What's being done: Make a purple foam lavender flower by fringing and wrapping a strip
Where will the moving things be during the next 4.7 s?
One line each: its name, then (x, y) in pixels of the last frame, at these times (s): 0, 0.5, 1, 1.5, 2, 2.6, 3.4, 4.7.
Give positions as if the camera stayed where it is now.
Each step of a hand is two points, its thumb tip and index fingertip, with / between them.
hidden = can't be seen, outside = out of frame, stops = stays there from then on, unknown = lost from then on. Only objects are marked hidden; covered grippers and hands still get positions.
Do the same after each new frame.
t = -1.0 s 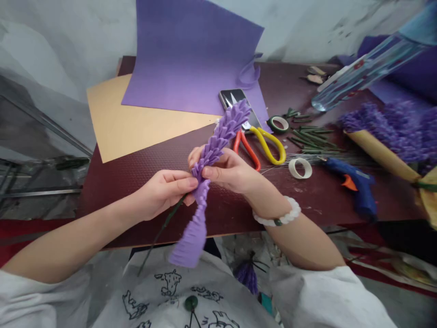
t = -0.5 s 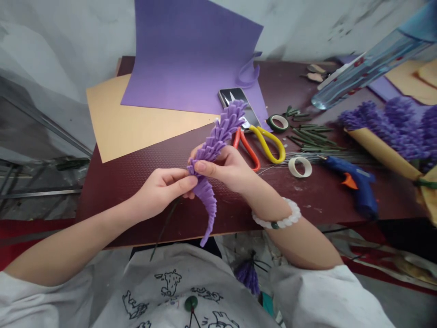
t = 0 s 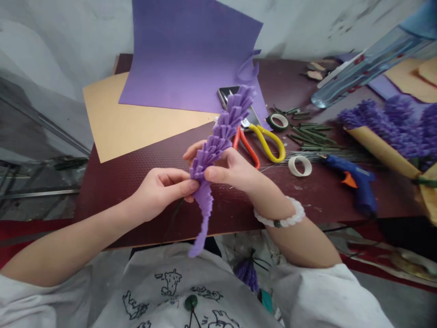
purple foam lavender flower on green stem: (215, 146) (215, 146) (213, 140) (220, 141) (220, 145) (222, 137) (218, 133) (219, 125)
left hand: (204, 186)/(198, 194) (205, 185)/(198, 199) (204, 180)/(198, 188) (207, 186)/(198, 190) (205, 183)/(199, 203) (201, 180)/(191, 192) (202, 183)/(199, 193) (202, 181)/(197, 198)
right hand: (199, 177)/(191, 163) (197, 170)/(195, 166) (190, 168)/(198, 165) (208, 169)/(189, 156) (198, 170)/(198, 161) (190, 186)/(196, 173) (193, 180)/(197, 168) (213, 154)/(203, 160)

